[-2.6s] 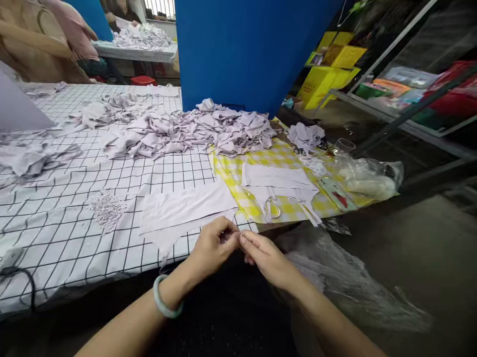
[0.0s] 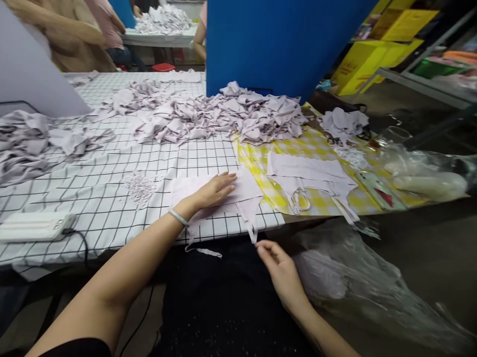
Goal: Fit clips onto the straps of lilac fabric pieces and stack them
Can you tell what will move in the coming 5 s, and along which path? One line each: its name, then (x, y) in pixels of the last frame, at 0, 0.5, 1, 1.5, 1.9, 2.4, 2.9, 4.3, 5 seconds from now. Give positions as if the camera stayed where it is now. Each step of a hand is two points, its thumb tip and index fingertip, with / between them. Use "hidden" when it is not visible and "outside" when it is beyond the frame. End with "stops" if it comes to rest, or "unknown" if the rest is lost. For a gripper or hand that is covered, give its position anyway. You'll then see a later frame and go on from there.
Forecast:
lilac fabric piece with straps: (218, 196) (215, 196) (212, 196) (201, 193) (209, 192) (209, 192) (213, 194) (214, 193) (215, 197)
left hand: (232, 187)/(237, 180) (180, 242)/(199, 233) (190, 237)/(196, 240) (206, 204)/(211, 209) (210, 220)/(215, 220) (199, 209)/(202, 215) (198, 219)/(202, 220) (192, 201)/(197, 203) (195, 205)/(199, 188)
right hand: (255, 245)/(252, 244) (200, 263)/(197, 261) (234, 235)/(229, 236) (209, 188)/(213, 192) (203, 195)/(201, 201) (201, 208)/(201, 209) (204, 220)/(206, 229) (199, 202)/(198, 204) (211, 245)/(210, 246)

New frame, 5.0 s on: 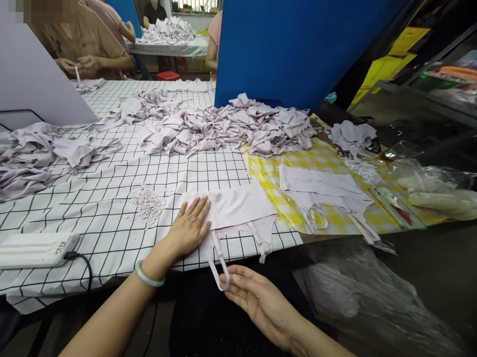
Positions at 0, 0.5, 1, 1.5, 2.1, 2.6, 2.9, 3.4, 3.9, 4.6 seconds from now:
lilac fabric piece with straps: (230, 213) (228, 214) (324, 210) (348, 188) (326, 184) (319, 187) (328, 190) stops
lilac fabric piece with straps: hidden hidden hidden hidden hidden hidden hidden (210, 188) (231, 220) (208, 234)
left hand: (209, 223)/(212, 204) (188, 205)/(184, 204) (258, 193)/(245, 189) (309, 169)/(303, 167) (301, 170)/(307, 163) (308, 185)/(296, 170) (255, 181)/(248, 170) (187, 192)/(183, 182) (210, 221)/(210, 220) (174, 198)/(172, 204)
right hand: (233, 274)/(229, 273) (256, 187)/(264, 190) (426, 198)/(406, 192) (411, 175)/(394, 182) (360, 173)/(353, 172) (337, 188)/(339, 178) (268, 155)/(262, 156) (228, 212)/(223, 217) (255, 265)/(247, 269) (222, 222)/(222, 225)

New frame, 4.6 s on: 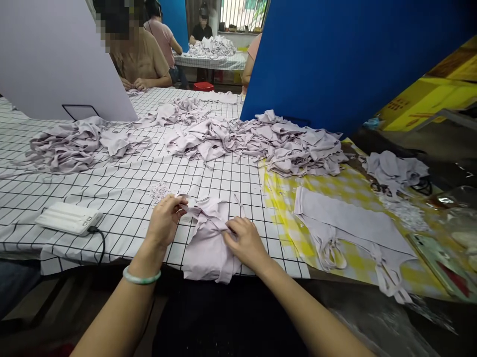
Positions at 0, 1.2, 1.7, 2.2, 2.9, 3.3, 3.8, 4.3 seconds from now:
lilac fabric piece with straps: (210, 240) (263, 264) outside (263, 247) (228, 225) (235, 229) (240, 231) (234, 230)
left hand: (186, 198)/(183, 203) (238, 240)/(232, 240) (233, 260)/(309, 317) outside/(299, 283) (220, 236)/(217, 224) (210, 257)/(206, 248) (194, 231)/(195, 233) (196, 204)/(194, 206)
right hand: (226, 232)/(226, 235) (315, 236)/(313, 233) (279, 225)/(286, 227) (259, 292)/(253, 259) (247, 232)/(256, 214) (275, 248)/(272, 235) (291, 232)/(281, 229) (273, 208)/(276, 212)

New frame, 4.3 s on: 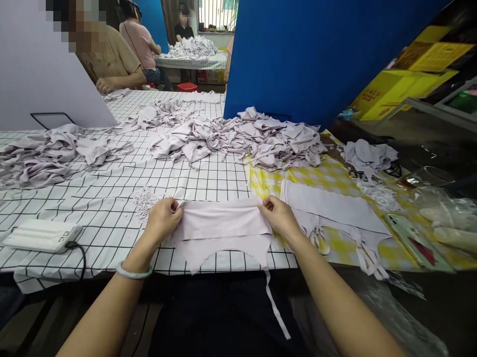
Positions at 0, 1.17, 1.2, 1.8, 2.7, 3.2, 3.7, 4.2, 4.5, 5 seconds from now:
lilac fabric piece with straps: (222, 228) (224, 227) (224, 228) (224, 230) (218, 220) (216, 217) stops
left hand: (182, 207)/(180, 209) (261, 264)/(276, 262) (261, 265)/(275, 262) (269, 265)/(272, 273) (245, 240)/(251, 238) (240, 231)/(244, 231) (241, 229)/(244, 231) (238, 222)/(242, 227) stops
right hand: (258, 203)/(262, 206) (299, 307)/(286, 290) (306, 316)/(291, 299) (300, 214)/(285, 208) (259, 242)/(258, 250) (250, 230)/(250, 236) (252, 225)/(249, 230) (251, 224)/(247, 228) (250, 223)/(247, 227) (245, 226)/(245, 234)

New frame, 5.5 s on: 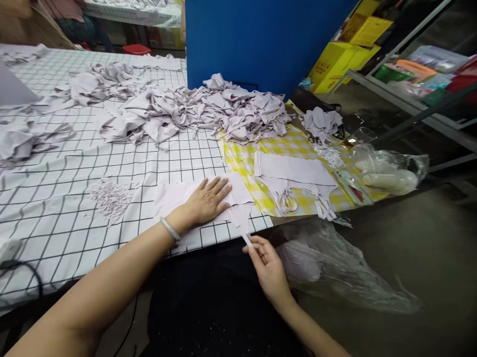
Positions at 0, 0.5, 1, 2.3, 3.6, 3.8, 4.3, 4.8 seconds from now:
left hand: (230, 205)/(234, 189) (164, 259)/(187, 248) (182, 258)/(186, 264) (197, 249)/(209, 244) (182, 230)/(187, 230) (182, 223)/(191, 219) (181, 214)/(184, 217) (180, 213)/(184, 217)
right hand: (255, 247)/(253, 239) (171, 281)/(170, 288) (228, 252)/(226, 251) (186, 237)/(189, 240) (189, 235)/(192, 242) (190, 223)/(192, 231) (192, 212)/(188, 217) (190, 213)/(188, 215)

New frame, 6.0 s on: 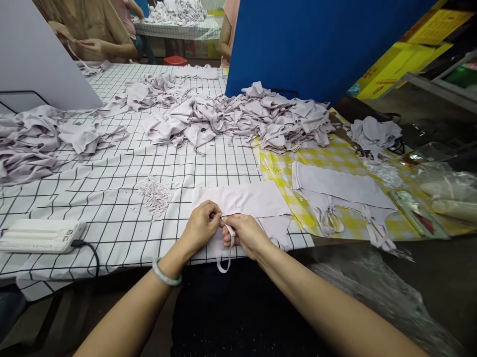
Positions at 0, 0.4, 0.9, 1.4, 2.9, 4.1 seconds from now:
lilac fabric piece with straps: (240, 206) (241, 211) (237, 212) (280, 202) (340, 193) (340, 193)
left hand: (218, 215)/(221, 220) (216, 222)/(226, 219) (199, 195)/(197, 193) (245, 181)/(236, 171) (290, 178)/(289, 162) (234, 171)/(235, 166)
right hand: (224, 220)/(222, 225) (238, 273)/(235, 274) (272, 189)/(280, 191) (396, 180)/(386, 173) (256, 135)/(252, 137) (276, 221)/(284, 224)

